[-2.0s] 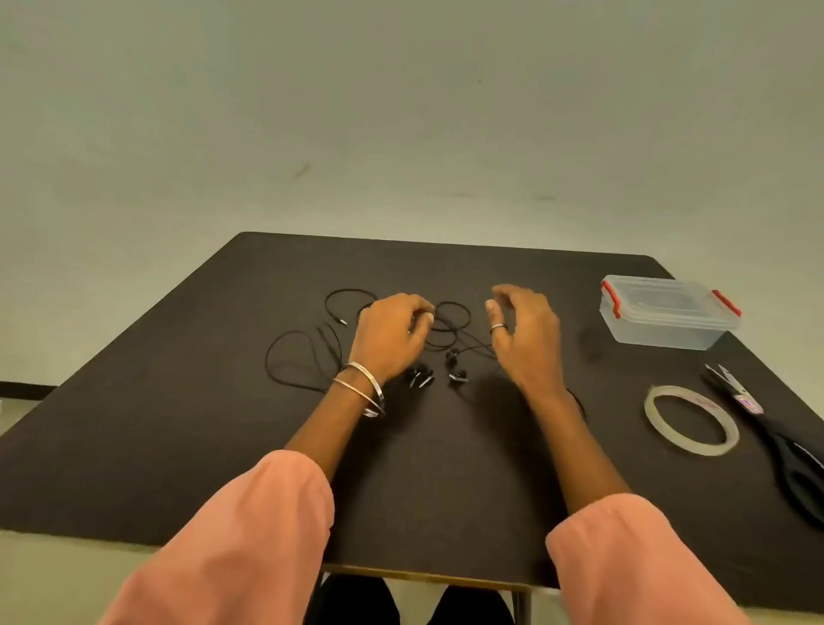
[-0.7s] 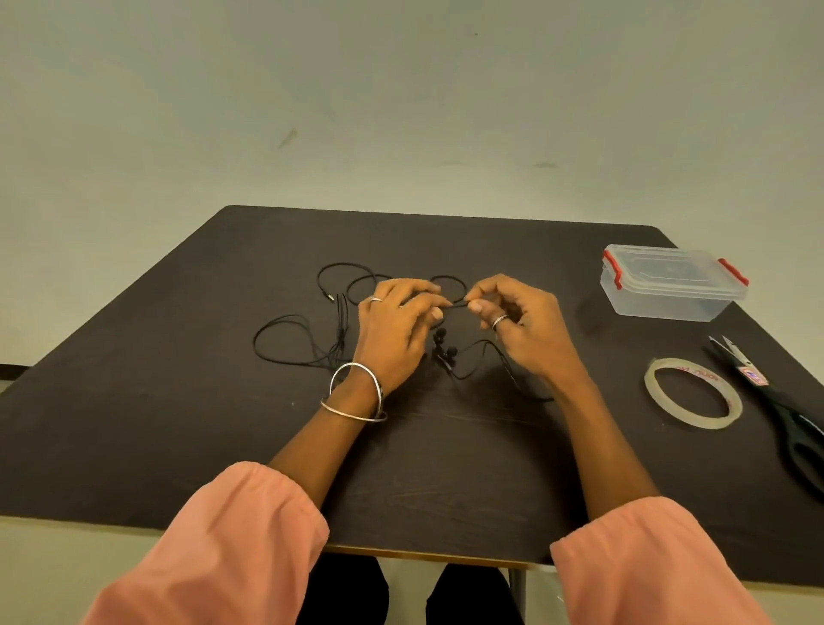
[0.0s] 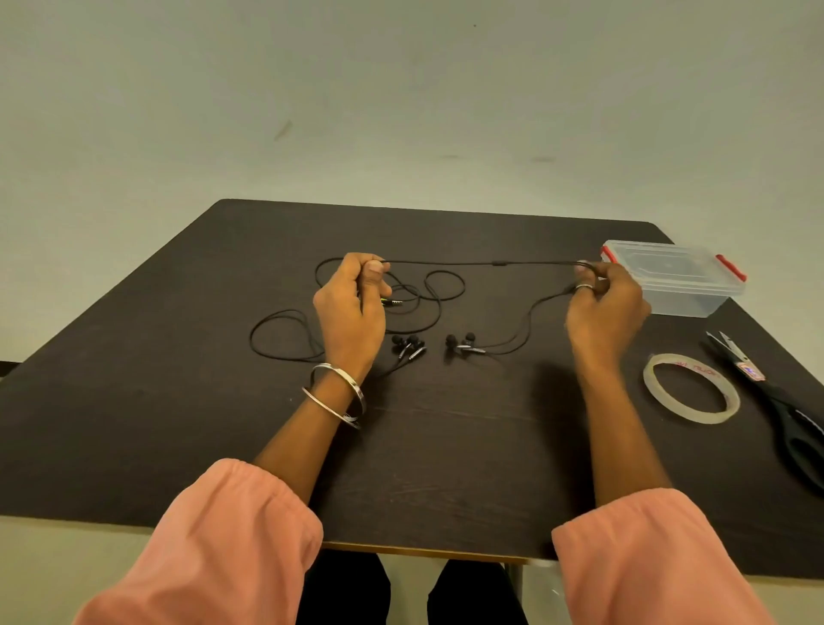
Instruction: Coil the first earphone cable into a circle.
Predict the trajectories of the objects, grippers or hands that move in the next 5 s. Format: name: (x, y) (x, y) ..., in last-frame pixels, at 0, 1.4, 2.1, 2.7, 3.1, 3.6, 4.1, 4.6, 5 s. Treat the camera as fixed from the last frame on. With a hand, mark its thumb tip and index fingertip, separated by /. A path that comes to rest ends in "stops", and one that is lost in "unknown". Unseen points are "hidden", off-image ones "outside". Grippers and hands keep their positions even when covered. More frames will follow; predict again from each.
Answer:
black earphones with yellow-tagged plug: (476, 290) (467, 298) (528, 278) (479, 289) (520, 285) (555, 314) (569, 317) (527, 295) (520, 286)
left hand: (370, 258)/(384, 265) (381, 263)/(388, 268) (398, 272)/(405, 276) (431, 289)/(433, 295) (410, 283)/(418, 282) (424, 287)/(430, 289) (419, 281)/(427, 282) (414, 272)/(422, 273) (402, 249)/(414, 258)
right hand: (589, 264)/(586, 262) (499, 339)/(496, 256) (663, 270)/(649, 257) (491, 282)/(478, 284) (590, 277)/(600, 254) (480, 277)/(468, 278) (460, 326)/(488, 241) (568, 242)/(550, 238) (555, 276)/(551, 257)

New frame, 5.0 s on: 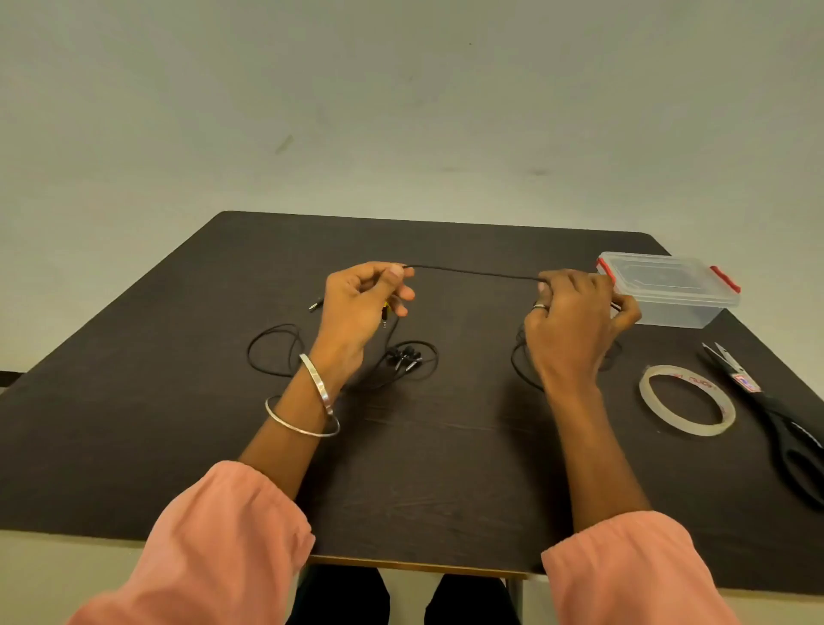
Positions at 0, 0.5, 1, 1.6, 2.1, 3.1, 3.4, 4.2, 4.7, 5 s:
black earphones with yellow-tagged plug: (515, 303) (559, 330) (543, 333) (548, 335) (539, 335) (503, 333) (502, 335) (523, 335) (487, 331) (494, 330)
left hand: (398, 267)/(410, 276) (455, 292)/(467, 290) (407, 277)/(428, 261) (406, 270)/(439, 266) (416, 286)/(421, 257) (475, 352)/(498, 322) (461, 314)/(497, 316) (386, 271)/(396, 262) (447, 313)/(471, 300) (461, 318)/(490, 339)
right hand: (550, 293)/(545, 274) (484, 299)/(470, 280) (435, 323)/(433, 314) (471, 312)/(465, 309) (433, 343)/(430, 340) (488, 286)/(502, 270) (488, 284)/(488, 287) (433, 336)/(425, 332) (485, 291)/(481, 268) (502, 281)/(509, 272)

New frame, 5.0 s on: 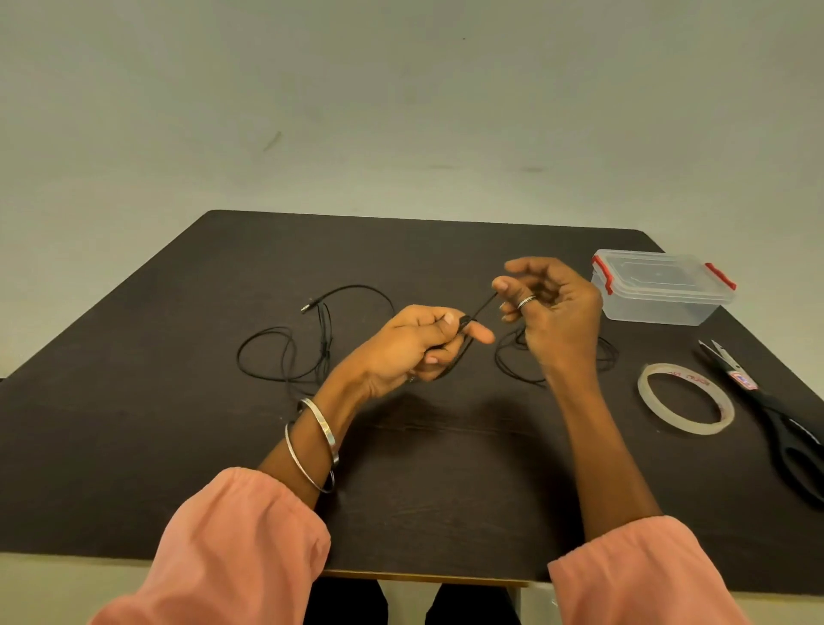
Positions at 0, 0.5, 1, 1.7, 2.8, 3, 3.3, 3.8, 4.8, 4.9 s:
black earphones with yellow-tagged plug: (492, 327) (435, 328) (440, 327) (474, 325) (451, 327) (469, 331) (466, 333) (468, 335) (428, 301) (435, 306)
left hand: (458, 316)/(488, 336) (380, 262)/(407, 245) (411, 295)/(430, 298) (461, 309)/(498, 333) (434, 305)/(454, 297) (464, 326)/(493, 332) (461, 328)/(493, 331) (456, 304)/(492, 331) (389, 265)/(424, 278) (406, 269)/(438, 288)
right hand: (499, 277)/(507, 267) (435, 337)/(423, 332) (430, 333)/(430, 335) (481, 287)/(483, 287) (461, 311)/(456, 297) (477, 296)/(474, 282) (473, 297)/(471, 279) (472, 292)/(470, 292) (503, 367)/(512, 289) (477, 331)/(488, 267)

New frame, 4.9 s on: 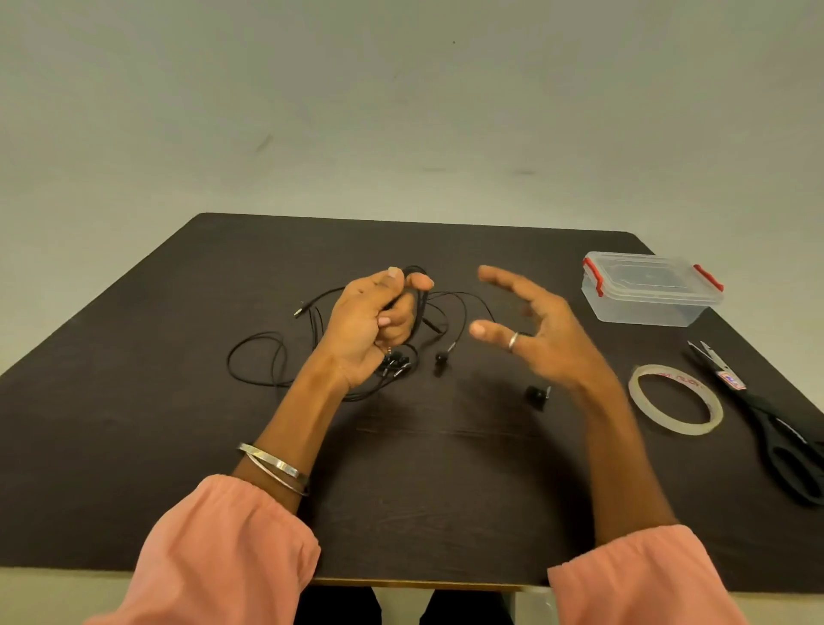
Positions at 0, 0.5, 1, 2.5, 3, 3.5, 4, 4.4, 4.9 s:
black earphones with yellow-tagged plug: (427, 307) (400, 280) (407, 283) (399, 311) (464, 328) (442, 312) (428, 318) (451, 334) (448, 326)
left hand: (399, 270)/(430, 288) (355, 249)/(382, 254) (363, 255)/(398, 260) (386, 277)/(406, 282) (458, 320)/(475, 350) (445, 308)/(458, 301) (425, 289)/(447, 292) (441, 291)/(482, 337) (439, 298)/(474, 309)
right hand: (470, 331)/(480, 268) (497, 294)/(489, 286) (545, 290)/(542, 289) (435, 351)/(415, 329) (505, 308)/(509, 281) (554, 282)/(548, 273) (434, 344)/(443, 286) (495, 284)/(486, 276) (482, 299)/(474, 302)

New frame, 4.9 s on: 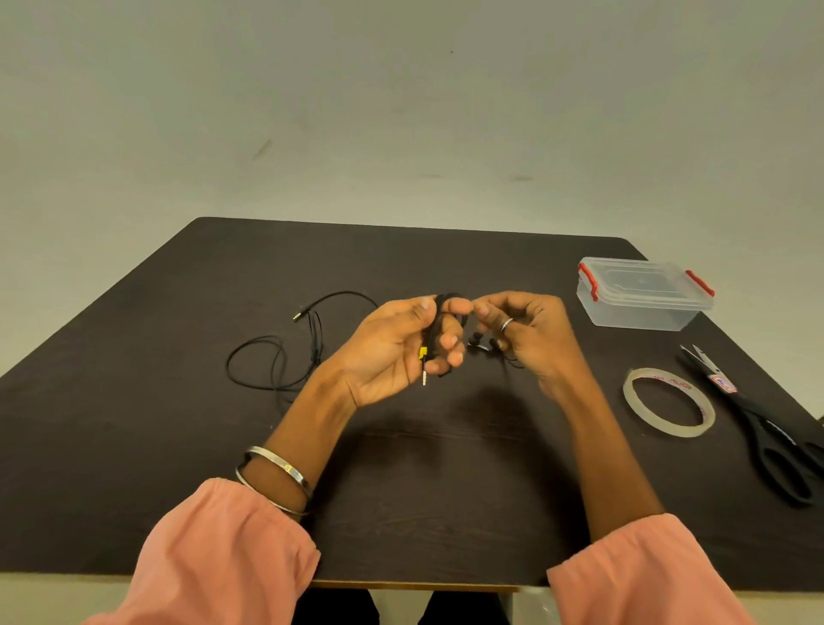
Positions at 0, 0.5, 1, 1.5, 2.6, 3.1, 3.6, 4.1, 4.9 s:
black earphones with yellow-tagged plug: (445, 330) (390, 301) (382, 308) (382, 307) (461, 348) (453, 334) (454, 339) (468, 358) (456, 352)
left hand: (437, 302)/(471, 313) (385, 276)/(402, 267) (370, 278)/(383, 281) (369, 274)/(384, 270) (463, 349)/(484, 353) (448, 327)/(470, 344) (445, 321)/(459, 337) (471, 335)/(469, 369) (454, 319)/(462, 356)
right hand: (479, 304)/(471, 306) (421, 359)/(414, 349) (442, 332)/(437, 337) (437, 324)/(447, 360) (485, 303)/(487, 292) (486, 299)/(498, 270) (464, 319)/(460, 303) (479, 293)/(477, 284) (486, 306)/(477, 301)

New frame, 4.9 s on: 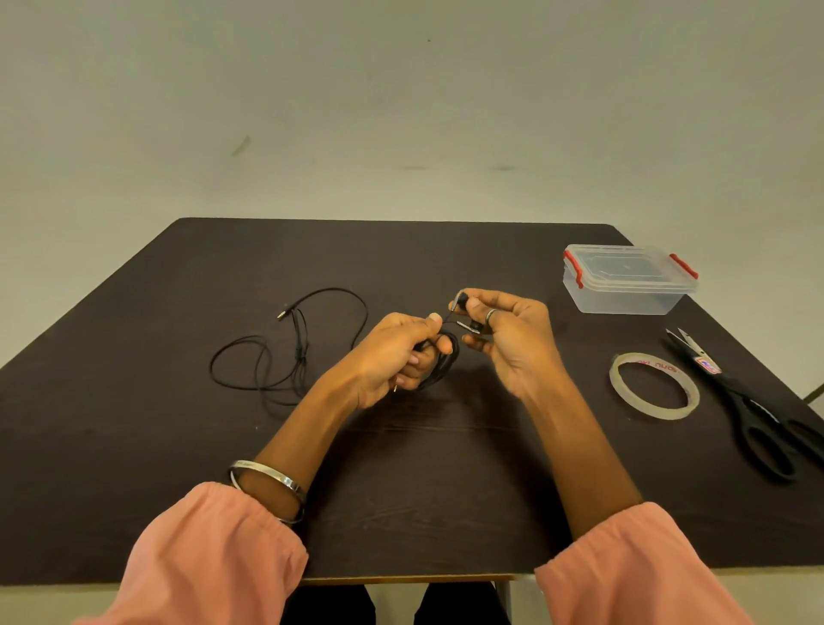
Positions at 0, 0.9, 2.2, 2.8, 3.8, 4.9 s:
black earphones with yellow-tagged plug: (442, 348) (434, 326) (429, 335) (415, 326) (457, 346) (502, 356)
left hand: (437, 315)/(447, 351) (413, 293)/(424, 331) (422, 313)/(429, 312) (400, 304)/(414, 293) (436, 327)/(438, 313) (488, 345)/(483, 332)
right hand: (470, 300)/(461, 295) (448, 322)/(443, 293) (454, 315)/(445, 297) (480, 335)/(447, 336) (487, 350)/(470, 324) (522, 356)/(523, 317)

